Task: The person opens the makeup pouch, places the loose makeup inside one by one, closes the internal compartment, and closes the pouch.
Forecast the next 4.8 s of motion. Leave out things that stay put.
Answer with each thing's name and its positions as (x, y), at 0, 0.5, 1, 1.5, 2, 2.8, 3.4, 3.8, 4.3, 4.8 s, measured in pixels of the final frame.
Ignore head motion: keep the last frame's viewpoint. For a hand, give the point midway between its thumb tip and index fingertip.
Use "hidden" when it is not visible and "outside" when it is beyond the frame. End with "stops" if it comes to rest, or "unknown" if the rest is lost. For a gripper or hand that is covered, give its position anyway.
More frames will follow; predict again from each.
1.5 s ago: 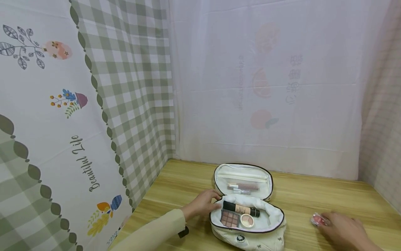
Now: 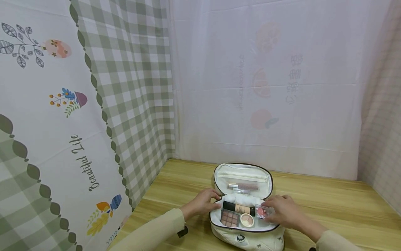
pink blush in clear case: (262, 212) (262, 220) (261, 223) stops
left hand: (225, 206) (224, 206) (224, 206) (224, 207) (223, 205) (221, 201) (219, 184) (215, 176) (219, 179) (220, 175)
right hand: (268, 216) (269, 225) (268, 227) (268, 221) (270, 214) (274, 207) (280, 191) (279, 186) (275, 185) (277, 181)

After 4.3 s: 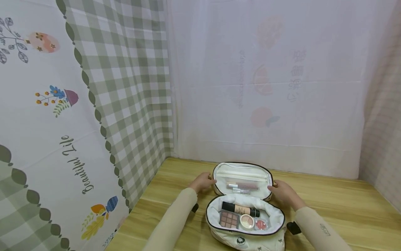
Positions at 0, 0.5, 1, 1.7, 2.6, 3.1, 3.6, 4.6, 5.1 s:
left hand: (219, 179) (219, 175) (224, 174) (224, 176) (219, 171) (230, 175) (255, 180) (273, 193) (273, 190)

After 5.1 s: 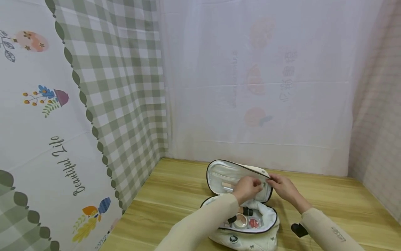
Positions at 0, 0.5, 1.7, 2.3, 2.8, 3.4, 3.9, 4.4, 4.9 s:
left hand: (267, 188) (270, 190) (271, 193) (266, 189) (261, 186) (254, 185) (249, 183) (240, 181) (229, 177)

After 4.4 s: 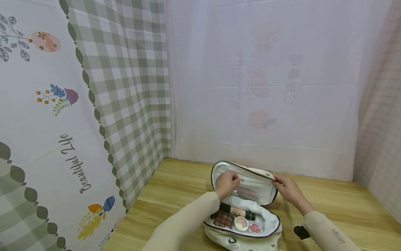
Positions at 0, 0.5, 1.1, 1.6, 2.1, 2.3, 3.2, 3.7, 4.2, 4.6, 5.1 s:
left hand: (243, 183) (232, 178) (220, 175) (215, 177) (215, 173) (214, 168) (218, 169) (220, 158) (218, 164) (214, 182) (211, 200)
right hand: (276, 182) (277, 182) (277, 182) (277, 182) (276, 181) (276, 181) (278, 183) (279, 166) (281, 175) (282, 193) (282, 214)

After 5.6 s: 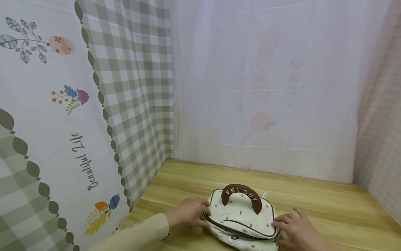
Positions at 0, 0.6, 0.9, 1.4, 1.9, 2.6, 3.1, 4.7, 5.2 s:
left hand: (214, 223) (215, 217) (220, 207) (226, 193) (231, 200) (230, 204) stops
right hand: (279, 236) (275, 225) (275, 225) (278, 223) (280, 200) (275, 195) (270, 192) unknown

